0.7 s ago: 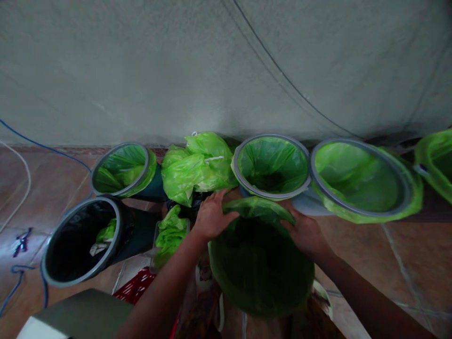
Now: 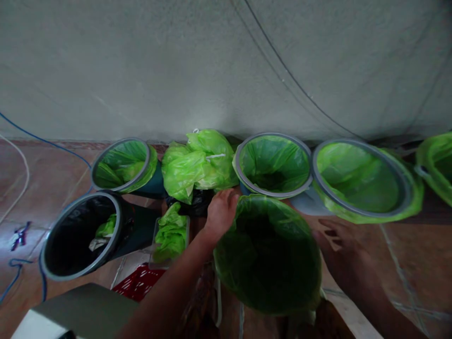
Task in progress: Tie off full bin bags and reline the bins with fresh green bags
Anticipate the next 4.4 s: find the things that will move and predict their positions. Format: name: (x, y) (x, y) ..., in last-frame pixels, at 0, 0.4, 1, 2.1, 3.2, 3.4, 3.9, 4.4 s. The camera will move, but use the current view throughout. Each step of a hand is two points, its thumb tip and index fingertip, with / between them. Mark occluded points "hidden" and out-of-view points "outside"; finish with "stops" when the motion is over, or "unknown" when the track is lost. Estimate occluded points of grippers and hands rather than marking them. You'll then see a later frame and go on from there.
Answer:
dark bin lined with a green bag: (268, 254) (269, 256) (266, 256) (268, 262) (264, 257) (259, 259) (262, 259) (255, 259)
left hand: (236, 198)/(234, 194) (233, 211)/(236, 212) (248, 198)/(244, 199) (234, 201)/(236, 196) (236, 211)/(226, 192) (224, 201)/(220, 193) (230, 215)/(229, 208) (218, 225)/(208, 209)
right hand: (308, 232)/(316, 222) (287, 213)/(287, 216) (283, 198)/(283, 203) (306, 254)/(313, 245) (293, 226)/(292, 225) (295, 236)/(299, 232) (276, 215)/(272, 207) (325, 218)/(328, 212)

